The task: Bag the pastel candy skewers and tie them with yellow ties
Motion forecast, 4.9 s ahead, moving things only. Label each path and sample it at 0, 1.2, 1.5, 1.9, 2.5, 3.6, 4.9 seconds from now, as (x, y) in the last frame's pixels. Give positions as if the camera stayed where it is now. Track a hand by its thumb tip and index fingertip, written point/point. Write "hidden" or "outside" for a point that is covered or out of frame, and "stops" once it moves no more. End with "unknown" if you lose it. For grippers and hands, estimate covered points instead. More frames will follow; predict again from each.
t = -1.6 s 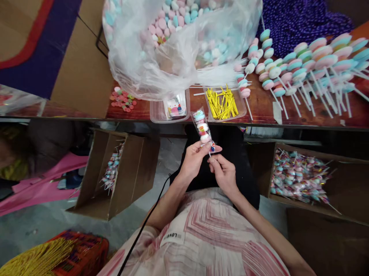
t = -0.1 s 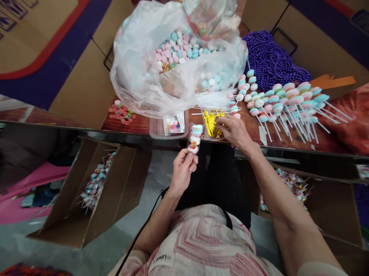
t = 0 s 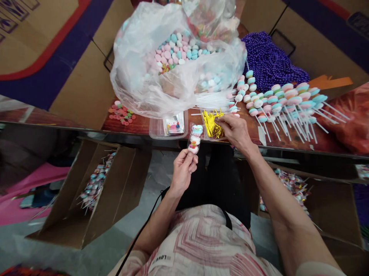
bagged pastel candy skewer: (195, 140) (213, 148) (214, 149) (216, 148) (221, 149) hidden hidden
yellow twist tie: (218, 119) (202, 156) (208, 163) (211, 164) (217, 164) hidden hidden
left hand: (196, 152)/(194, 157) (209, 158)/(204, 162) (210, 159)/(207, 162) (213, 162)/(210, 161) (217, 162)/(221, 160) unknown
right hand: (219, 122)/(218, 125) (210, 160)/(210, 165) (209, 162)/(212, 165) (214, 162)/(213, 167) (220, 166)/(216, 170) (272, 184)/(270, 187) (217, 164)/(217, 169)

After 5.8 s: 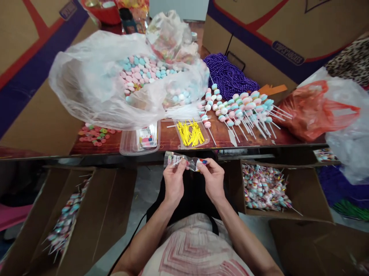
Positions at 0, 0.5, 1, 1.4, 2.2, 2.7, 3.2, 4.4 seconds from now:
clear printed candy wrapper: (183, 162) (180, 154) (175, 150) (176, 151) (180, 155) (180, 157) (177, 158) (174, 153)
pastel candy skewer: hidden hidden hidden (218, 129) (208, 161) (200, 162) (196, 165) (187, 165)
left hand: (185, 159)/(185, 162) (175, 149)/(174, 153) (167, 143)/(169, 150) (167, 144)/(169, 151) (174, 148)/(175, 154) (173, 152)/(175, 153) (170, 151)/(173, 155) (181, 158)/(184, 157)
right hand: (198, 163)/(199, 168) (201, 149)/(206, 162) (230, 118)/(229, 119) (239, 144)/(235, 147) (236, 170)/(232, 172) (223, 173)/(221, 176) (220, 177)/(217, 182) (202, 181)/(201, 188)

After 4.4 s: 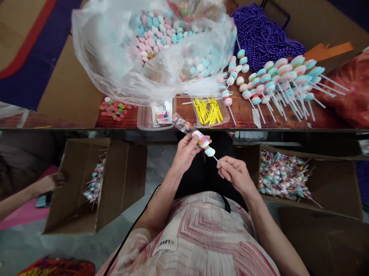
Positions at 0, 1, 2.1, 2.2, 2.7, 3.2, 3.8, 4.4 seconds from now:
clear printed candy wrapper: (191, 130) (192, 131) (194, 138) (196, 139) (194, 139) (187, 134) (181, 126) (182, 121)
pastel candy skewer: (204, 143) (199, 140) (197, 139) (198, 141) (194, 137) (188, 134) (181, 126) (182, 121)
left hand: (199, 135)/(201, 136) (202, 139)/(208, 142) (198, 135)/(201, 138) (199, 136)/(202, 139) (202, 143)/(203, 142) (196, 144)/(204, 142) (186, 137)/(191, 133) (183, 131)/(185, 136)
right hand: (219, 161)/(217, 168) (211, 158)/(208, 163) (204, 156)/(203, 164) (204, 153)/(203, 163) (202, 160)/(202, 168) (198, 151)/(199, 161) (204, 112)/(203, 114) (211, 105)/(208, 105)

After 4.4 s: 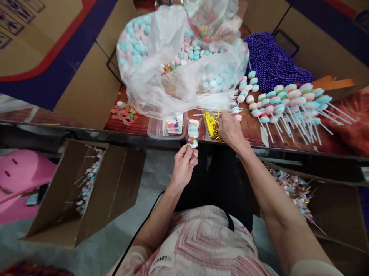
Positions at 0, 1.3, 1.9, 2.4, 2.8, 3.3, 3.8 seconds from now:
clear printed candy wrapper: (193, 134) (207, 137) (222, 151) (235, 154) (239, 151) (239, 164) (273, 178)
pastel candy skewer: (193, 134) (207, 137) (222, 151) (235, 155) (239, 152) (239, 164) (273, 178)
yellow twist tie: (220, 117) (191, 146) (214, 164) (229, 168) (234, 166) (238, 176) (266, 191)
left hand: (194, 145)/(195, 149) (197, 144)/(196, 153) (216, 164)/(215, 164) (232, 170)/(226, 169) (235, 162)/(232, 168) (241, 169)/(236, 182) (261, 192)/(258, 185)
right hand: (221, 120)/(217, 119) (202, 152)/(205, 154) (215, 164)/(218, 168) (240, 176)/(228, 170) (238, 170)/(233, 173) (246, 174)/(242, 180) (273, 193)/(261, 194)

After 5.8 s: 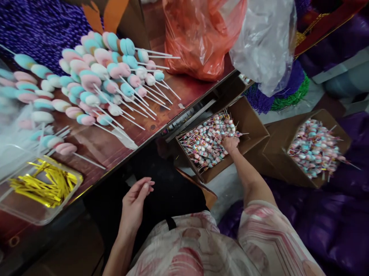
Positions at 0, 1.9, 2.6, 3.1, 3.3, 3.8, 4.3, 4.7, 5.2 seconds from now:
clear printed candy wrapper: hidden outside outside outside outside (7, 254) outside outside outside
pastel candy skewer: (73, 112) (73, 112) (73, 112) (73, 112) (73, 112) (73, 112) (73, 112) (69, 107) (59, 148)
left hand: (150, 183)/(150, 178) outside outside outside/(16, 246) outside/(15, 251) outside/(26, 246) outside outside outside
right hand: (223, 140)/(225, 133) (15, 271)/(3, 243) outside outside/(20, 252) (10, 249)/(40, 239) (22, 241)/(67, 235) outside/(62, 226) (89, 121)/(93, 119) (84, 163)/(93, 162)

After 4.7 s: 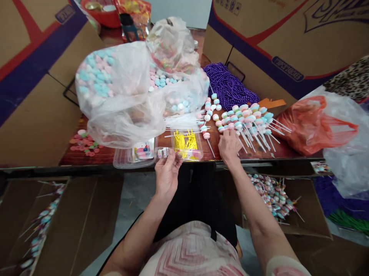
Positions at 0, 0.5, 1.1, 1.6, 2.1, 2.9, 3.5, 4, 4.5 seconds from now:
clear printed candy wrapper: (180, 154) (174, 151) (173, 159) (173, 159) (172, 159) (171, 157) (171, 157) (177, 158) (171, 162)
pastel candy skewer: (219, 123) (220, 140) (197, 171) (190, 168) (189, 168) (183, 168) (182, 171) (183, 171) (182, 174)
left hand: (176, 148)/(173, 150) (165, 146)/(166, 152) (172, 154)/(172, 155) (168, 152)/(171, 155) (171, 154)/(171, 156) (183, 163)/(180, 160) (179, 165)/(182, 163) (187, 169)/(190, 169) (175, 162)/(177, 162)
right hand: (223, 135)/(222, 134) (227, 154)/(225, 156) (215, 177)/(213, 180) (205, 177)/(202, 180) (202, 177)/(200, 181) (197, 180)/(194, 186) (192, 182)/(192, 187) (192, 179)/(190, 186) (194, 182)/(194, 189)

